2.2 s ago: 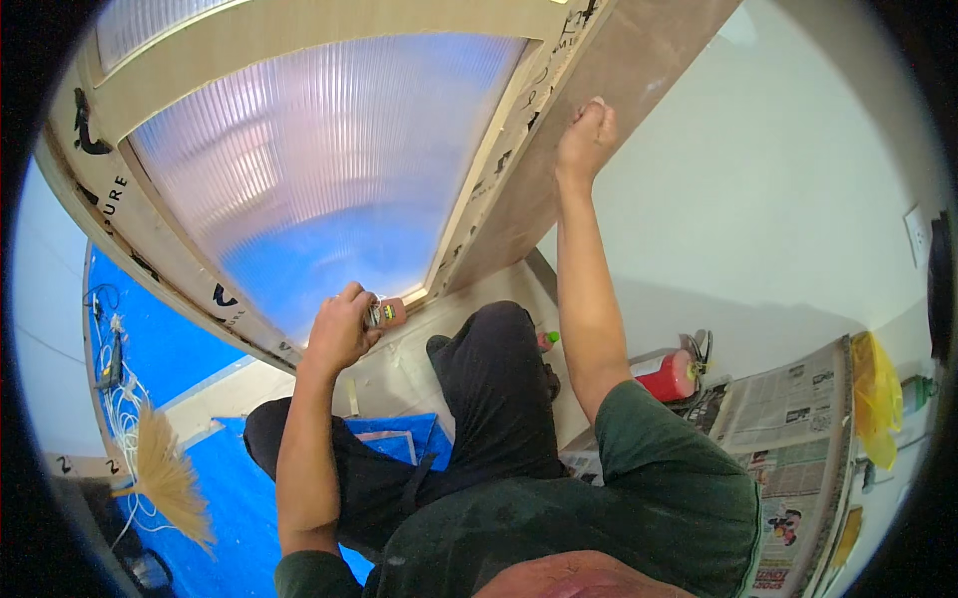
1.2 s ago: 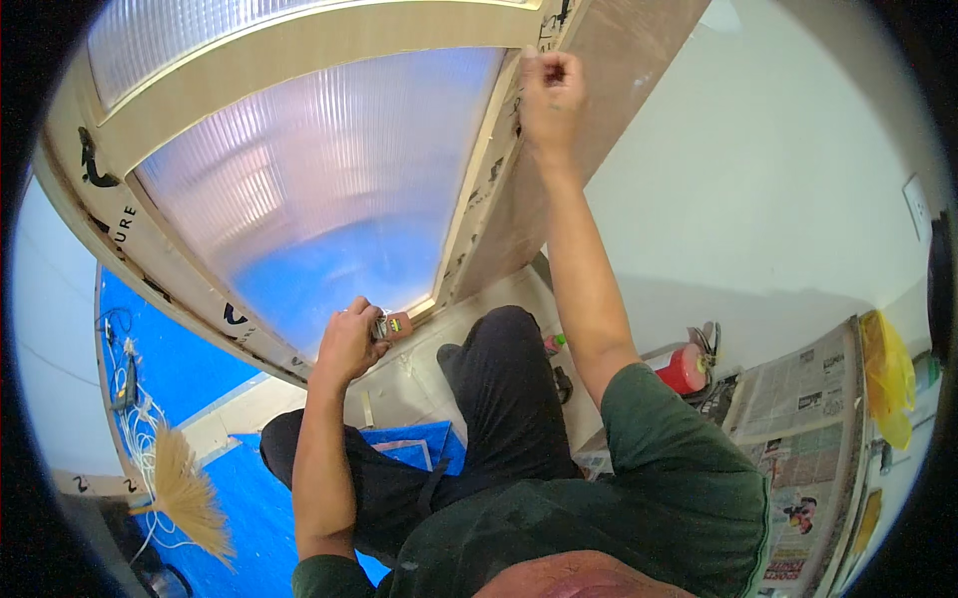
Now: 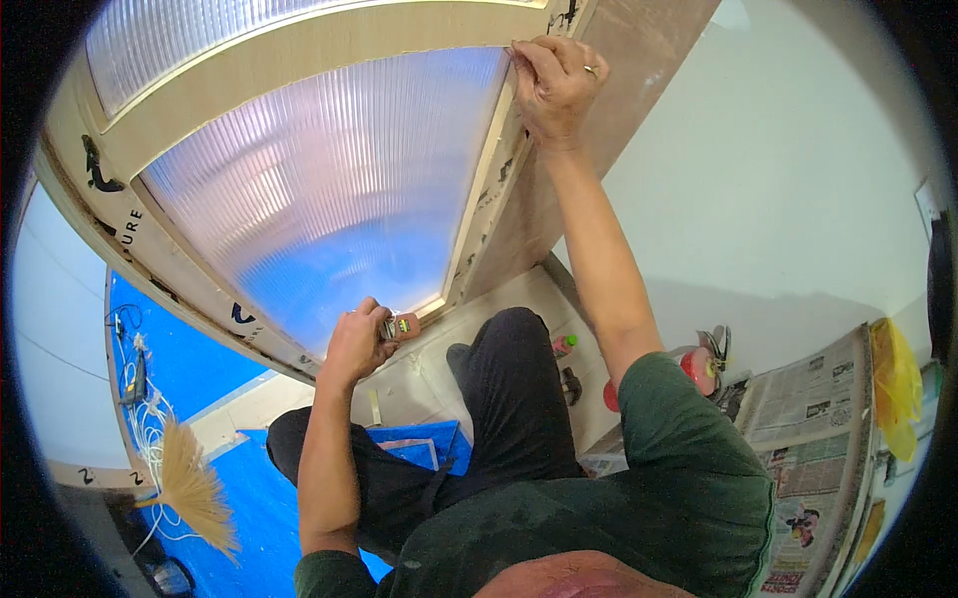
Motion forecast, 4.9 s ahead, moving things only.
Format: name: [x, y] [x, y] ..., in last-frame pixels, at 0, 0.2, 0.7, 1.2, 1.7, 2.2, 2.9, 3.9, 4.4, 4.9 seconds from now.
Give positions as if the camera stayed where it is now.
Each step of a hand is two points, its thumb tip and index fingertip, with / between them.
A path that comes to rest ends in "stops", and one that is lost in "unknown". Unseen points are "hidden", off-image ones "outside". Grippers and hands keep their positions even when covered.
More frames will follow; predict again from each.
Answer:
small wooden hand plane: [394, 327] [392, 329] [393, 329] [395, 328] [392, 328] [397, 325] [439, 288] [426, 294] [389, 285] [385, 281]
left hand: [392, 349]/[388, 319] [391, 348]/[386, 319] [390, 349]/[385, 321] [392, 348]/[387, 320] [392, 349]/[386, 321] [400, 341]/[391, 318] [440, 312]/[420, 218] [423, 307]/[432, 243] [398, 309]/[369, 239] [391, 308]/[364, 243]
right hand: [511, 53]/[518, 48] [528, 47]/[537, 45] [476, 49]/[503, 41] [503, 42]/[520, 39] [483, 57]/[489, 51] [571, 104]/[570, 100] [461, 262]/[452, 243] [432, 284]/[426, 280] [455, 266]/[453, 247] [508, 273]/[500, 253]

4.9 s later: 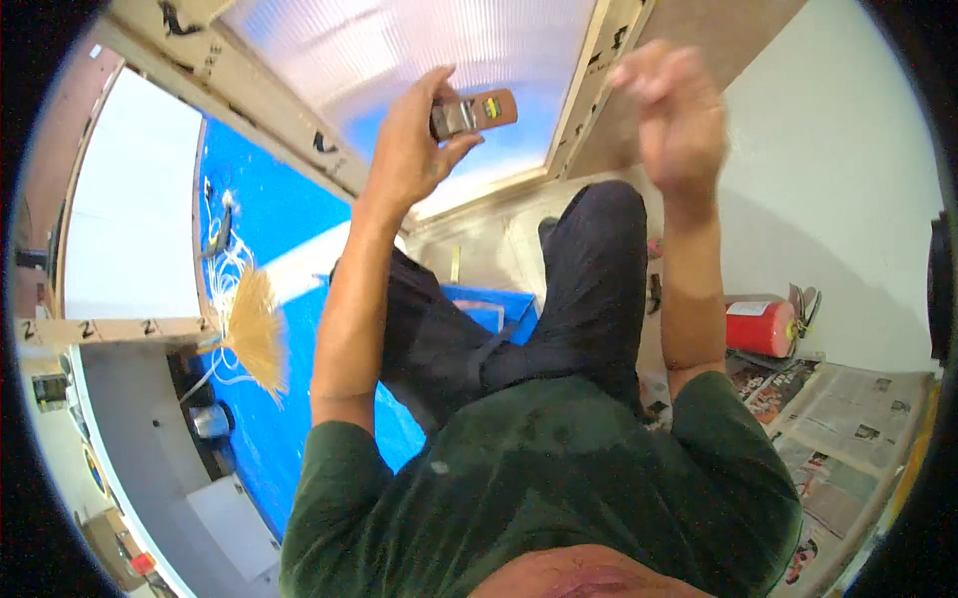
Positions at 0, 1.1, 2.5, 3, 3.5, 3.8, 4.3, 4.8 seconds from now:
small wooden hand plane: [472, 114] outside outside outside outside outside outside [560, 101]
left hand: [476, 143]/[451, 73] outside outside outside outside outside outside [549, 98]/[560, 89]
right hand: [598, 108]/[591, 85] outside outside outside outside outside [592, 7]/[629, 4] [596, 84]/[608, 68]

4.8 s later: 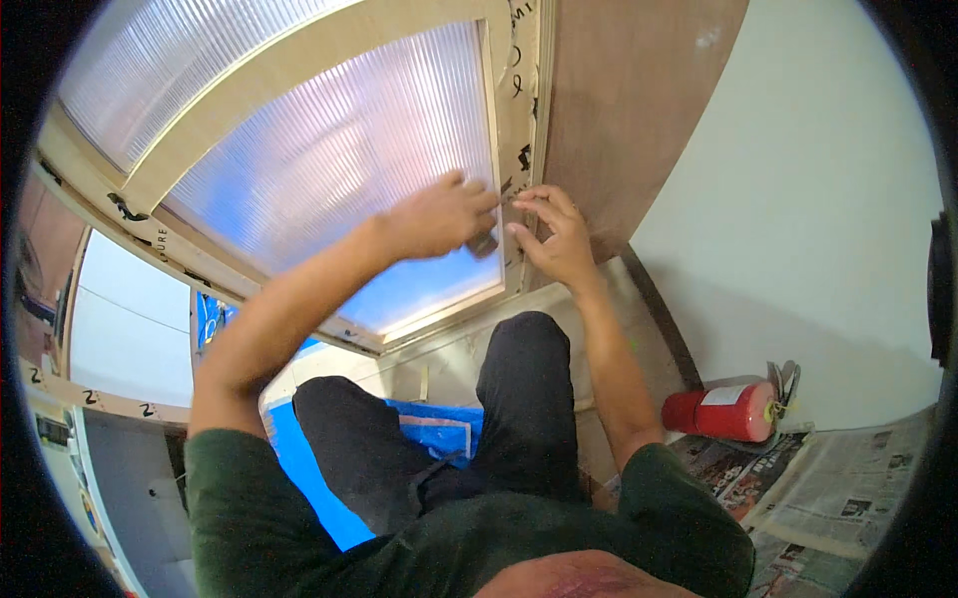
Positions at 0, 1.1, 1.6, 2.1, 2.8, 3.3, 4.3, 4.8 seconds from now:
small wooden hand plane: [481, 239] [435, 285] [436, 285] [432, 286] [429, 285] [433, 287] [430, 291] [399, 271]
left hand: [468, 239]/[481, 226] [436, 306]/[424, 274] [439, 304]/[426, 273] [432, 306]/[422, 274] [429, 305]/[420, 274] [431, 307]/[424, 276] [434, 309]/[424, 281] [403, 290]/[384, 260]
right hand: [512, 217]/[523, 197] [511, 82]/[497, 49] [506, 82]/[512, 65] [512, 120]/[522, 127] [508, 81]/[521, 84] [515, 78]/[525, 83] [377, 109]/[399, 31] [309, 200]/[278, 170]

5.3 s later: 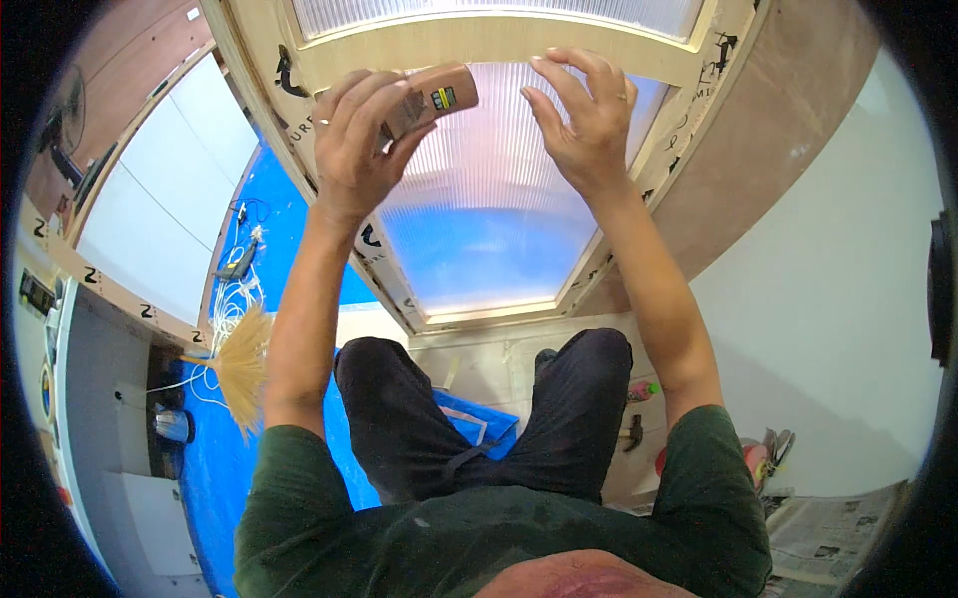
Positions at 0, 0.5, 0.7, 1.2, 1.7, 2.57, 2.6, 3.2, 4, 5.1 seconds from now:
small wooden hand plane: [425, 102] [419, 82] [440, 78] [509, 73] [554, 70] [651, 79] [656, 80] [620, 223] [489, 298] [495, 309]
left hand: [431, 127]/[410, 84] [413, 104]/[403, 60] [427, 100]/[422, 58] [496, 92]/[503, 53] [538, 87]/[554, 50] [641, 85]/[647, 74] [644, 86]/[650, 75] [603, 237]/[609, 204] [487, 317]/[483, 287] [486, 325]/[488, 298]
right hand: [527, 100]/[536, 68] [480, 104]/[483, 55] [469, 105]/[462, 52] [534, 94]/[543, 45] [574, 98]/[581, 44] [653, 100]/[672, 60] [654, 100]/[674, 61] [660, 205]/[672, 165] [483, 78]/[491, 68] [535, 57]/[533, 69]

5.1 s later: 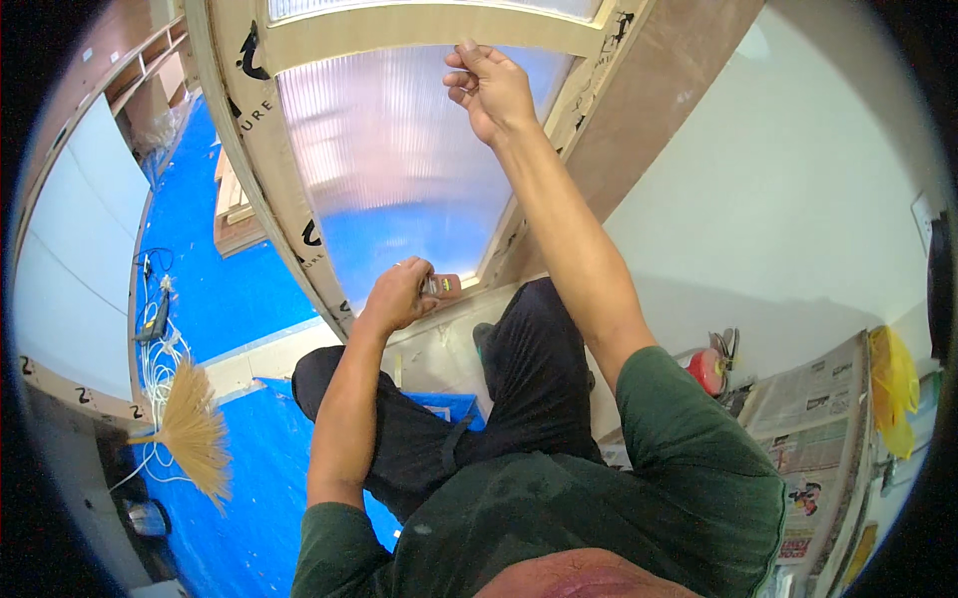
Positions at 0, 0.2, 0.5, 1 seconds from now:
right hand: [465, 40]/[460, 52] [486, 47]/[472, 54] [527, 43]/[504, 53] [433, 101]/[425, 112]

